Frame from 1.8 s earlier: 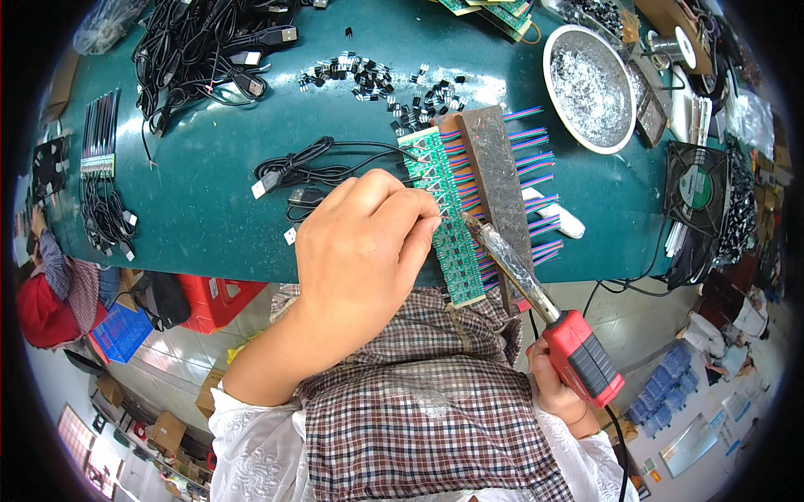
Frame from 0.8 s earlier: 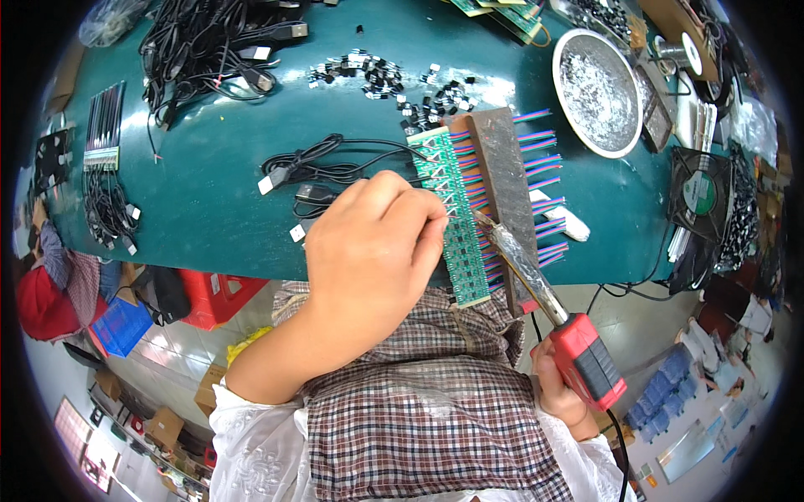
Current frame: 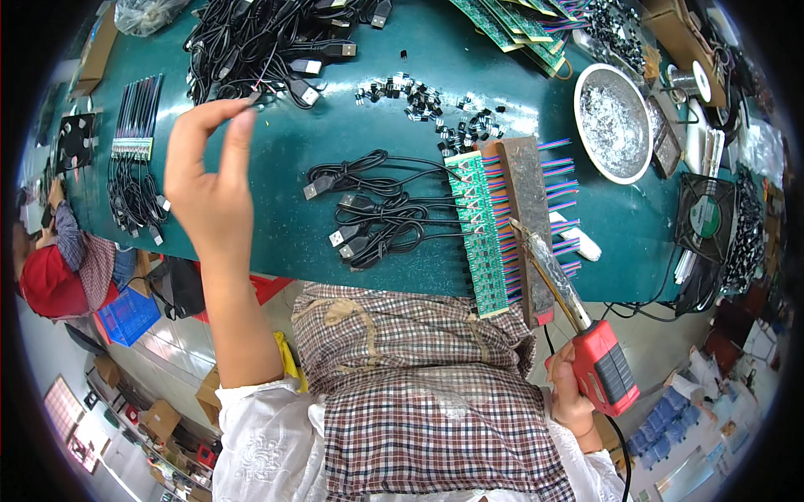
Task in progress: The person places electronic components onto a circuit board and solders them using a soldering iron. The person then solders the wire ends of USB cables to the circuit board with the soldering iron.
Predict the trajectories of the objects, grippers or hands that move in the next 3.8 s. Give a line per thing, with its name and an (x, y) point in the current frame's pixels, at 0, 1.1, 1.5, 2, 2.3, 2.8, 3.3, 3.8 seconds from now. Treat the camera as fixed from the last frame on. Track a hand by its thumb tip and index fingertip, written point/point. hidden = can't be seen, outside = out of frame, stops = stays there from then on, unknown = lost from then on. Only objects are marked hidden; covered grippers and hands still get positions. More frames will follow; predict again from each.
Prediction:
red soldering iron gun: (592, 340) (587, 275) (598, 261) (612, 274) (584, 271) (582, 270) (573, 285) (580, 352)
black USB cable: (249, 98) (438, 291) (442, 325) (349, 256) (346, 258) (345, 259) (335, 267) (335, 272)
left hand: (241, 113)/(237, 105) (480, 290)/(478, 286) (486, 335)/(487, 323) (465, 279)/(470, 269) (470, 277)/(471, 271) (470, 277)/(469, 273) (465, 262)/(459, 259) (465, 248)/(455, 250)
right hand: (548, 368)/(553, 358) (496, 323)/(539, 289) (510, 333)/(543, 287) (515, 330)/(552, 272) (499, 325)/(548, 269) (495, 323)/(543, 271) (492, 332)/(532, 292) (531, 384)/(540, 370)

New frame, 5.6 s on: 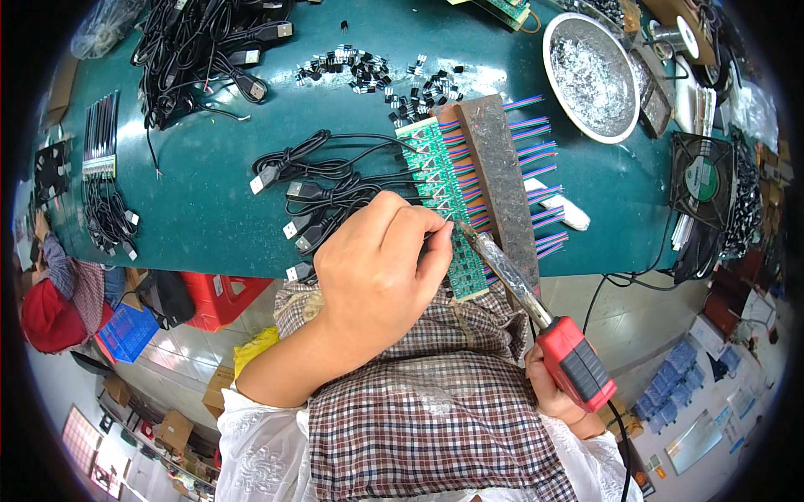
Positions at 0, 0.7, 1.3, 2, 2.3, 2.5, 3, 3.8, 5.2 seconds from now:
red soldering iron gun: (558, 335) (581, 327) (583, 325) (582, 329) (579, 332) (571, 337) (575, 336) (501, 225) (547, 337)
black USB cable: (308, 267) (325, 268) (342, 268) stops
black USB cable: hidden hidden (145, 122) (300, 238) (297, 237) (296, 239) (303, 247) (331, 279) (301, 235)
left hand: (434, 227)/(430, 226) (370, 187)/(360, 176) (91, 187)/(87, 186) (428, 243)/(443, 222) (426, 241)/(436, 221) (436, 243)/(431, 235) (443, 251)/(435, 248) (430, 300)/(430, 294) (432, 230)/(428, 231)
right hand: (518, 368)/(526, 352) (537, 361)/(539, 356) (537, 358)/(540, 356) (533, 360)/(537, 359) (531, 364)/(536, 358) (524, 370)/(533, 357) (516, 364)/(532, 349) (462, 294)/(514, 236) (519, 355)/(536, 343)

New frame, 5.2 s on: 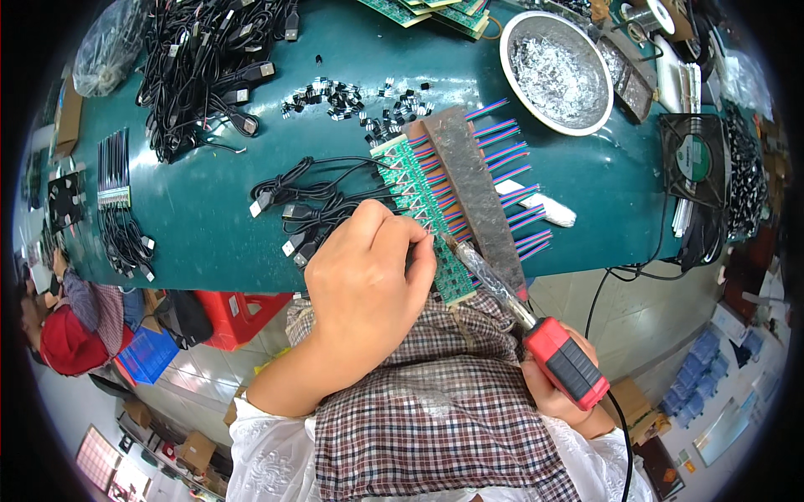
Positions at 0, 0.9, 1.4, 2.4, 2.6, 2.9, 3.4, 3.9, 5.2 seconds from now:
red soldering iron gun: (545, 338) (564, 340) (575, 342) (555, 349) (551, 346) (562, 351) (606, 332) (625, 296) (639, 316)
black USB cable: (306, 254) (305, 257) hidden hidden hidden hidden hidden (325, 258) (325, 258)
right hand: (519, 357)/(533, 344) (520, 365)/(530, 355) (526, 372)/(536, 359) (524, 367)/(535, 354) (522, 366)/(534, 353) (525, 372)/(536, 359) (549, 358)/(557, 354) (581, 324)/(584, 311) (590, 345)/(591, 333)

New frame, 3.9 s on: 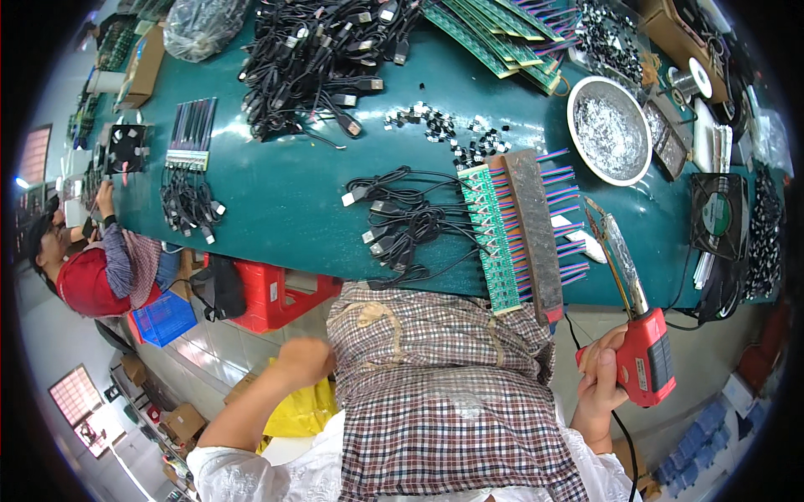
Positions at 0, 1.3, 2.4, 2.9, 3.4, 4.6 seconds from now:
red soldering iron gun: (642, 330) (651, 342) (657, 337) (651, 315) (647, 309) (640, 322)
bunch of black USB cables: (317, 56) (317, 56) (323, 55) (329, 76) (304, 145) (297, 153)
left hand: (336, 370)/(332, 368) (357, 380)/(353, 379) (362, 77)/(346, 30) (346, 81)/(337, 54) (272, 143)/(266, 139) (299, 182)/(298, 170)

